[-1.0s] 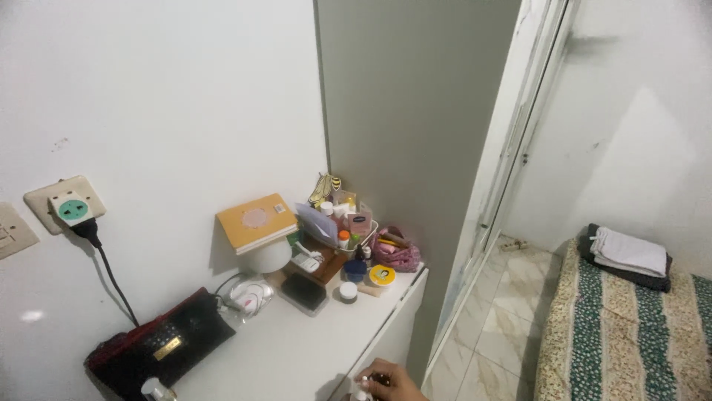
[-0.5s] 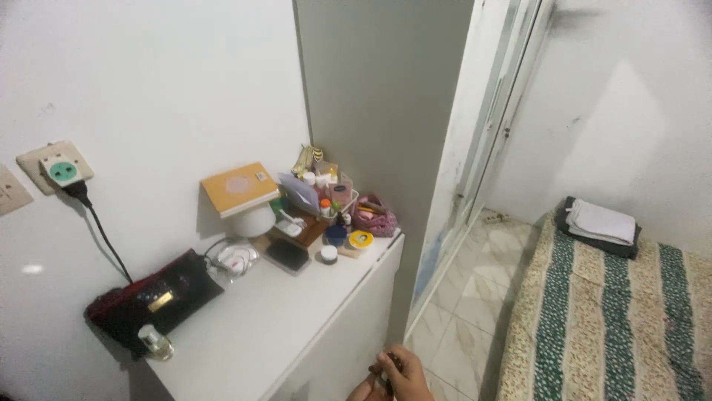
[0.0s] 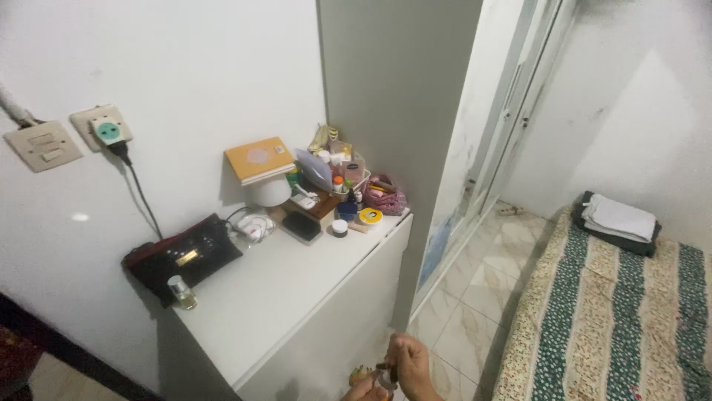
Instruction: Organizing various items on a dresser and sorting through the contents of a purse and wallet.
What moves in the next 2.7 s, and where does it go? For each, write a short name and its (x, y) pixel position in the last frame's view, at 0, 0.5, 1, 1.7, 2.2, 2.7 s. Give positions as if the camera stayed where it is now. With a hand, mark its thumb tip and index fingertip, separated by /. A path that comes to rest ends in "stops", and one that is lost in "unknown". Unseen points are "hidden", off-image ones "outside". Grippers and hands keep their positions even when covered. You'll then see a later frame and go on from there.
dark patterned hair clip: (388, 368) (355, 386) outside (220, 399) (248, 380) (253, 372)
small bottle with white cap: (384, 381) hidden hidden (222, 388) (246, 367) (237, 364)
left hand: (382, 385)/(395, 372) (356, 393)/(360, 378) unknown
right hand: (399, 338)/(396, 363) outside/(339, 382) outside/(274, 391) outside/(201, 387) (240, 392)/(242, 361) (239, 395)/(254, 371)

